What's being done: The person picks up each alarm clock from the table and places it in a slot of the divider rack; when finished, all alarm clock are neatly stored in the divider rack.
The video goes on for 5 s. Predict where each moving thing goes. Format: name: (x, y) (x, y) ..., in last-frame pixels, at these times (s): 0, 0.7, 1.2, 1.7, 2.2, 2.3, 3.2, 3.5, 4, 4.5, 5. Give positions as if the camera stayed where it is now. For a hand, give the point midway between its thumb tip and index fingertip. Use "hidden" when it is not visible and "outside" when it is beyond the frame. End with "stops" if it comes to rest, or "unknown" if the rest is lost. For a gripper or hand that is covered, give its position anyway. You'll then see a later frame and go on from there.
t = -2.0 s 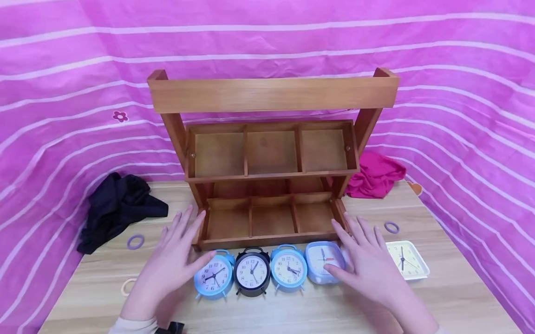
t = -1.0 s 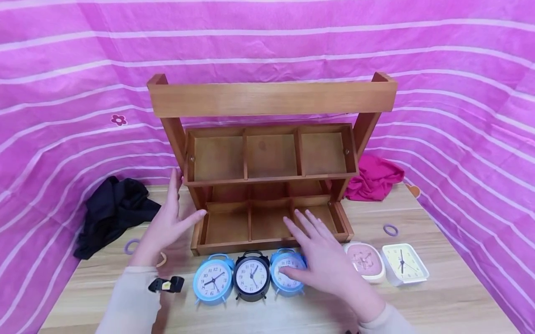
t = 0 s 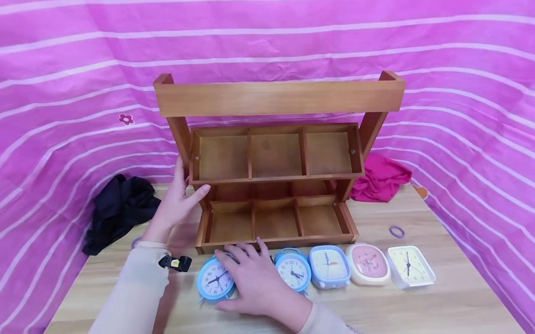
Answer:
round light blue alarm clock: (217, 280) (217, 280) (214, 281) (213, 276) (225, 238) (226, 231) (229, 222) (230, 223) stops
right hand: (211, 281) (209, 283) (207, 285) (207, 278) (219, 241) (220, 233) (223, 224) (225, 225) (226, 227) (226, 224) (229, 231)

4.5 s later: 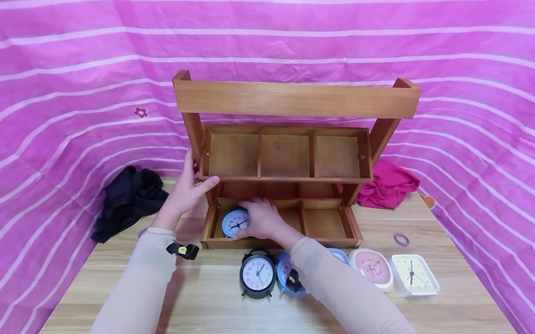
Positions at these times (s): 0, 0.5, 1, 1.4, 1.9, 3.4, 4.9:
round black alarm clock: (257, 274) (257, 274) (257, 274) (258, 273) (257, 274) (257, 269) (276, 226)
right hand: (232, 221) (236, 228) (245, 255) (249, 276) (249, 278) (248, 275) (268, 231)

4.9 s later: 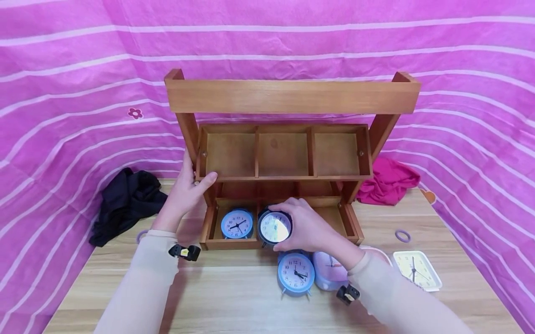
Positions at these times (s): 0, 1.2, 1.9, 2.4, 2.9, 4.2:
right hand: (268, 231) (275, 221) (274, 223) (274, 225) (274, 226) (282, 266)

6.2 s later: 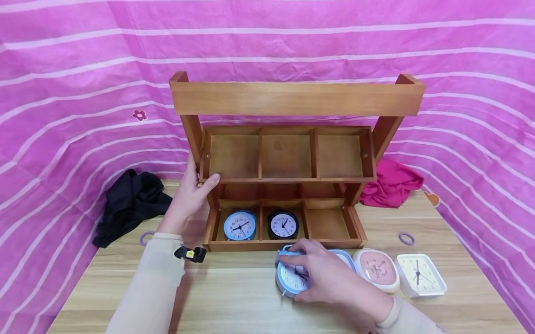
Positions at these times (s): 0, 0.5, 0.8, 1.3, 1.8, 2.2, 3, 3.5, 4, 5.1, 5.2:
round light blue alarm clock: (295, 274) (300, 258) (309, 244) (324, 221) (327, 218) (330, 220) (328, 224) (328, 223) (329, 229) stops
square pale blue alarm clock: (343, 260) (343, 260) (343, 260) (343, 260) (343, 260) (343, 260) (343, 260) (343, 260) (343, 260) (337, 274) (337, 274)
right hand: (282, 281) (289, 265) (300, 251) (316, 225) (319, 223) (322, 224) (320, 229) (321, 228) (325, 230) (325, 274) (325, 274)

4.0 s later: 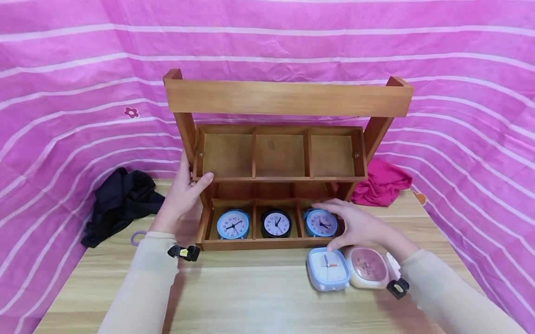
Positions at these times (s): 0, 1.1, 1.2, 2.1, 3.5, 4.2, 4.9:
square pale blue alarm clock: (329, 268) (328, 269) (328, 268) (325, 270) (288, 209) (245, 165) (222, 152)
right hand: (317, 228) (318, 271) (317, 272) (314, 274) (275, 213) (232, 166) (209, 154)

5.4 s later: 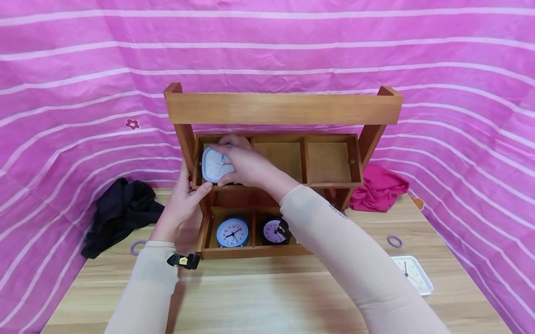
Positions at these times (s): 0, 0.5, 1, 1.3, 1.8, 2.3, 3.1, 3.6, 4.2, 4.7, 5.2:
pink and cream alarm clock: (364, 279) (364, 279) (364, 279) (364, 279) (364, 279) (364, 279) (361, 270) (361, 272) (366, 263) (364, 239) (346, 202)
right hand: (208, 165) (209, 166) (235, 173) (261, 186) (305, 211) (333, 249) (352, 277) (351, 279) (354, 268) (350, 244) (332, 208)

